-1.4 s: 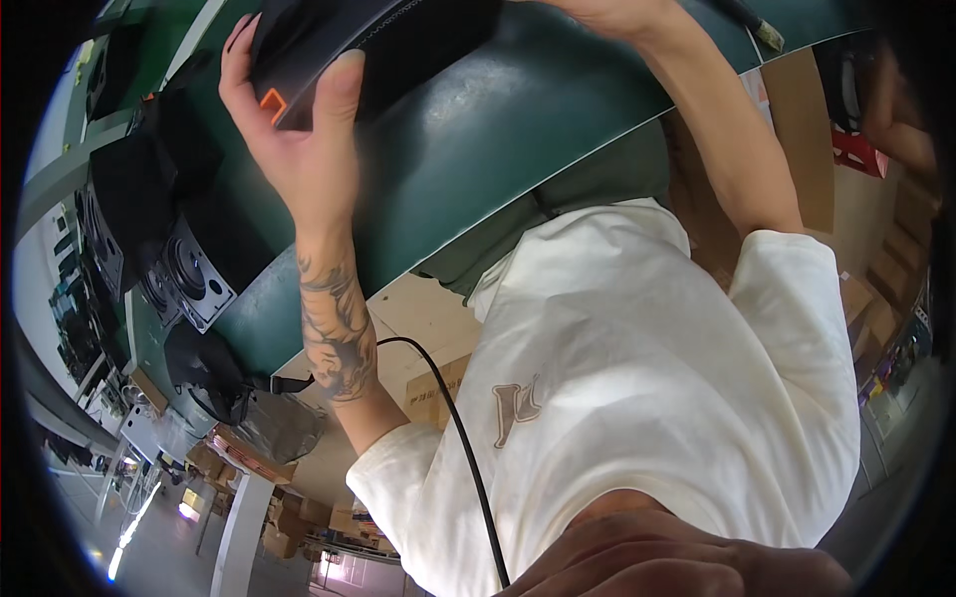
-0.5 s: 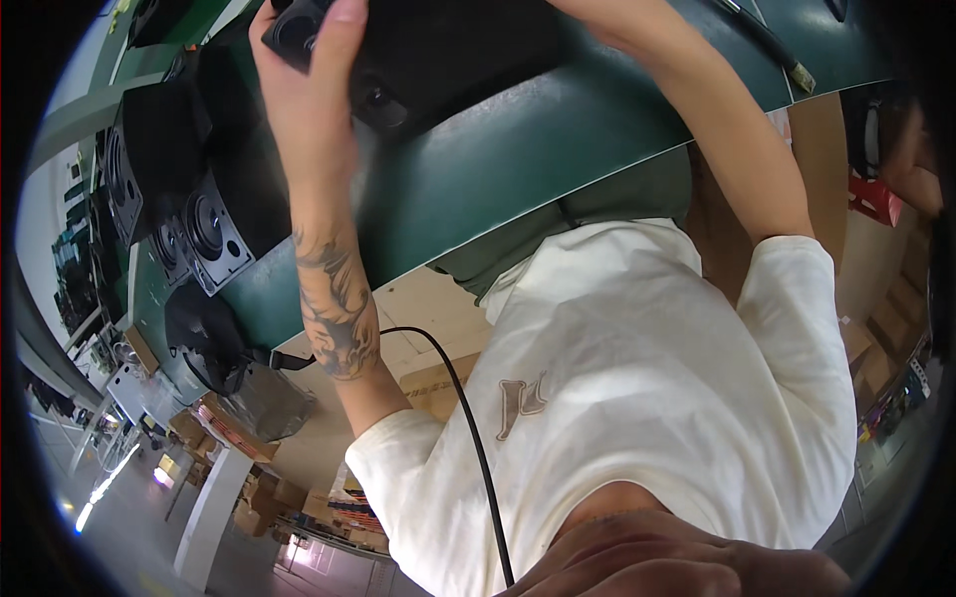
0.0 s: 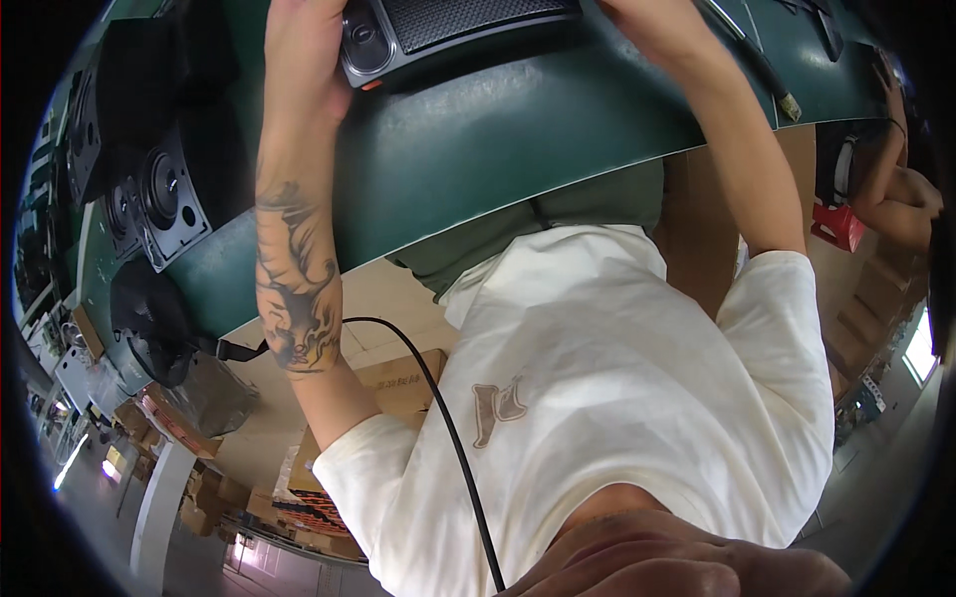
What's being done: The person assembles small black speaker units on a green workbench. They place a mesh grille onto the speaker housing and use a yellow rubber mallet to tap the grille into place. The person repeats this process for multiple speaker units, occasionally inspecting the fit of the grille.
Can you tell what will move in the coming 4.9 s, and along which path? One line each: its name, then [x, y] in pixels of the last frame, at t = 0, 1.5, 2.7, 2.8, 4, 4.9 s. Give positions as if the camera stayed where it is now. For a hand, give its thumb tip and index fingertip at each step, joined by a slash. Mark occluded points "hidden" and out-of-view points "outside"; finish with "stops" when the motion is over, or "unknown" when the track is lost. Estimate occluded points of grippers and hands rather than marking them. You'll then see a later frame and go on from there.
black speaker unit: [456, 22] [440, 20] [464, 29] [460, 26] [389, 28] [378, 24]
left hand: outside [433, 44]/outside [430, 71]/outside [431, 76]/outside [320, 37]/[215, 17] outside
right hand: outside [526, 6]/outside [520, 28]/outside [520, 42]/outside outside outside

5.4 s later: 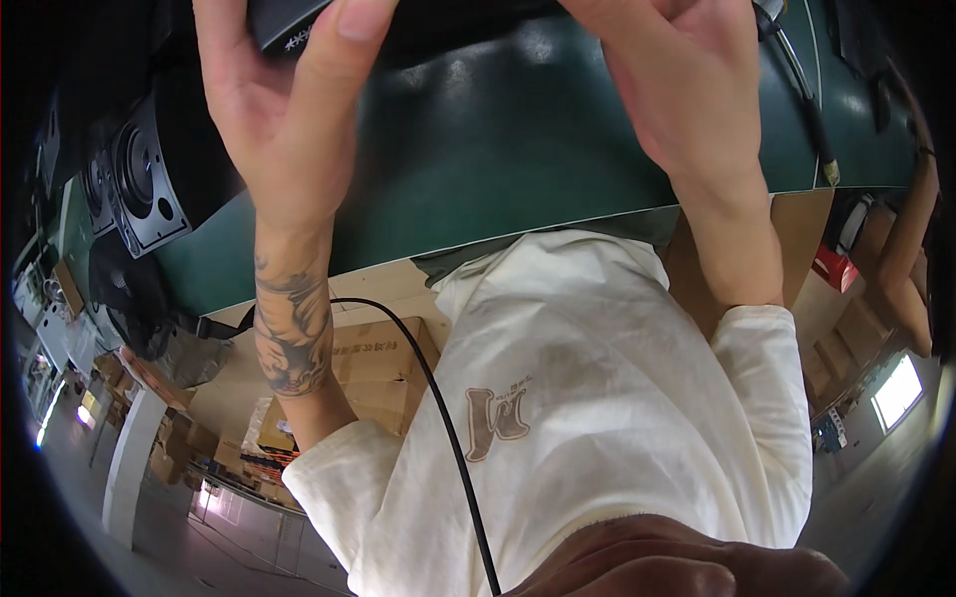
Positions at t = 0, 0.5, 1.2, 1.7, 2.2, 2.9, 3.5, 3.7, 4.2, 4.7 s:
black speaker unit: [433, 18] outside [461, 15] [482, 5] outside [449, 6] outside [460, 2] [431, 25] [440, 22]
yellow-tipped rubber mallet: [798, 78] [798, 78] [798, 78] [798, 78] hidden hidden hidden hidden outside outside
right hand: outside outside outside outside outside outside [769, 42]/[786, 1] [782, 54]/[780, 15] outside outside

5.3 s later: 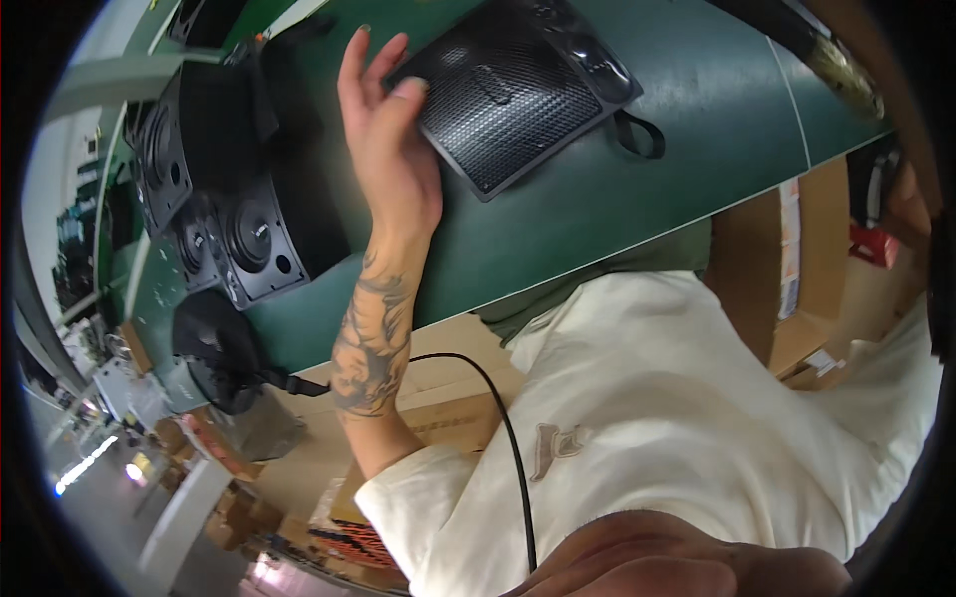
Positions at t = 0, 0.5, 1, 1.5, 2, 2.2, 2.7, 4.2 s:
black speaker unit: [515, 93] [533, 96] [537, 83] [535, 96] [536, 118] [520, 113] [524, 98] outside
yellow-tipped rubber mallet: [769, 22] [569, 67] [622, 102] [479, 85] [574, 110] [601, 142] [715, 71] [732, 91]
left hand: [422, 75]/[375, 32] [479, 77]/[436, 25] [421, 60]/[432, 27] [413, 53]/[445, 30] [411, 50]/[442, 31] [408, 50]/[437, 29] [510, 190]/[520, 94] outside
right hand: outside [417, 6]/[452, 15] outside [541, 70]/[480, 12] [625, 152]/[584, 112] [653, 153]/[614, 112] [729, 86]/[713, 42] [715, 185]/[703, 157]

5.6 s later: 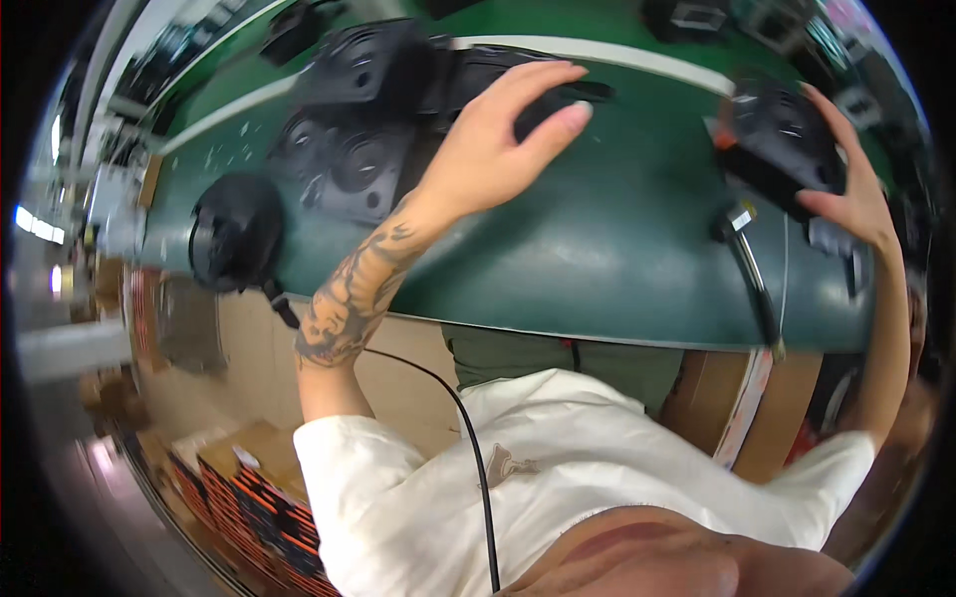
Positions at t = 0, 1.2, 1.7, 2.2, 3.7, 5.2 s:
black speaker unit: [780, 142] [601, 220] [613, 230] [620, 230] [624, 247] [657, 219]
black mesh grille: hidden [735, 145] [645, 221] [630, 213] [646, 229] [641, 244]
left hand: [576, 125]/[578, 77] [571, 182]/[569, 132] [564, 167]/[581, 131] [578, 187]/[581, 134] [626, 201]/[627, 161] [615, 245]/[593, 129]
right hand: [807, 198]/[800, 89] [765, 121]/[737, 119] [655, 155]/[640, 148] [639, 155]/[631, 147] [656, 262]/[639, 178] [677, 270]/[682, 170]

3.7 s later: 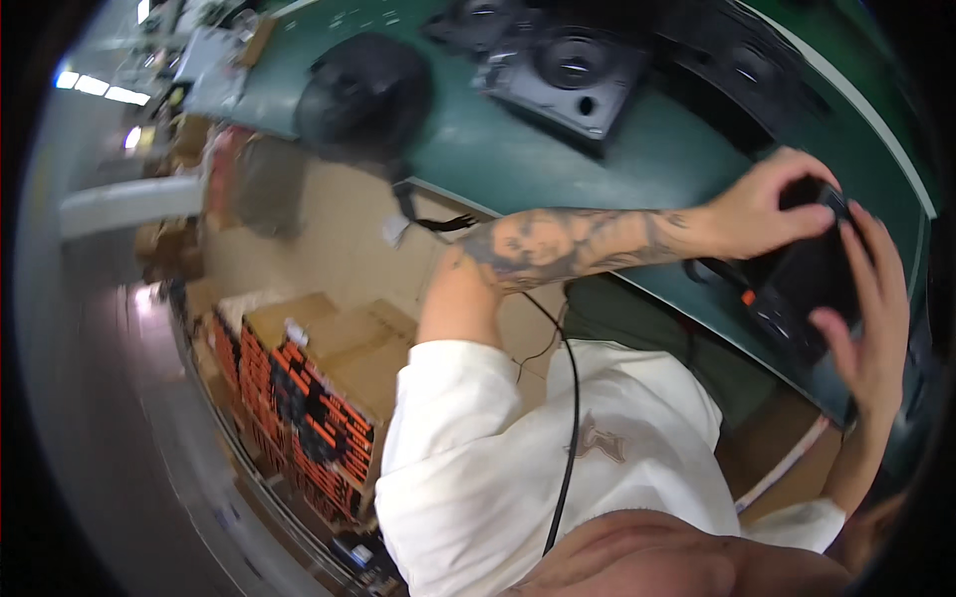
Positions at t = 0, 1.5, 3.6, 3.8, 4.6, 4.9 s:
black speaker unit: [807, 276] [841, 264] [825, 282] [821, 254] [825, 260] [827, 267]
left hand: [824, 233]/[833, 192] [802, 271]/[812, 143] [843, 264]/[843, 154] [825, 241]/[832, 151] [819, 238]/[812, 130] [806, 227]/[809, 131]
right hand: [824, 304]/[848, 221] [838, 323]/[877, 233] [832, 329]/[878, 254] unknown

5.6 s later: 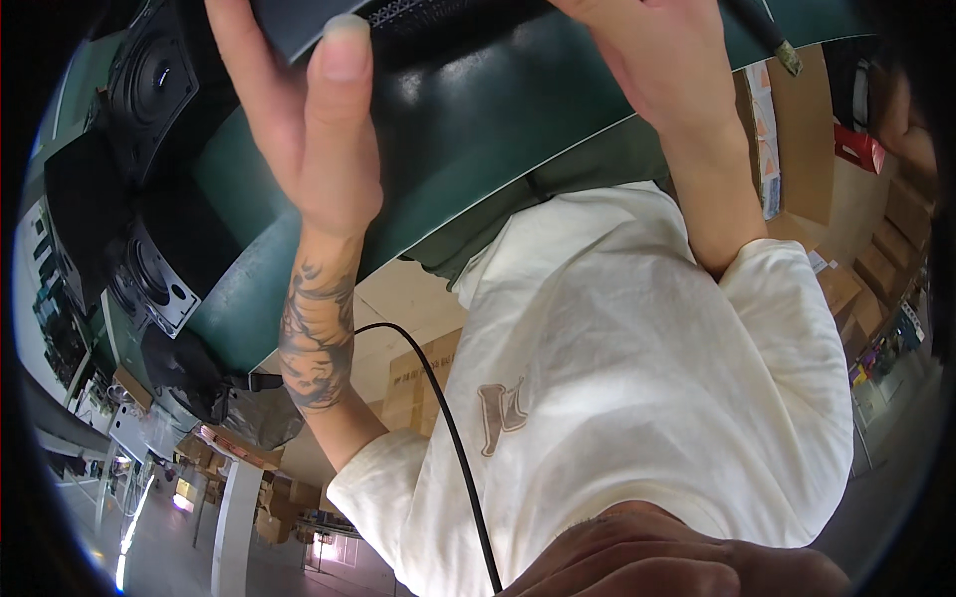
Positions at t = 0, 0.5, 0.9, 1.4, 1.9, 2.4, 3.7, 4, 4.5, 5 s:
yellow-tipped rubber mallet: [759, 27] [759, 27] [759, 27] [759, 27] [759, 27] hidden outside hidden [181, 41] outside
black speaker unit: [411, 22] [408, 28] [407, 16] [425, 4] [445, 30] [413, 21] [422, 8] [424, 1] [426, 3] [442, 9]
black mesh grille: [441, 21] [429, 31] [424, 20] [425, 17] [415, 31] [388, 26] [411, 16] [412, 6] [416, 8] [449, 2]
left hand: [324, 42]/outside outside [337, 9]/outside [322, 10]/outside [245, 17]/outside [246, 10]/outside [349, 3]/outside outside outside [236, 46]/outside

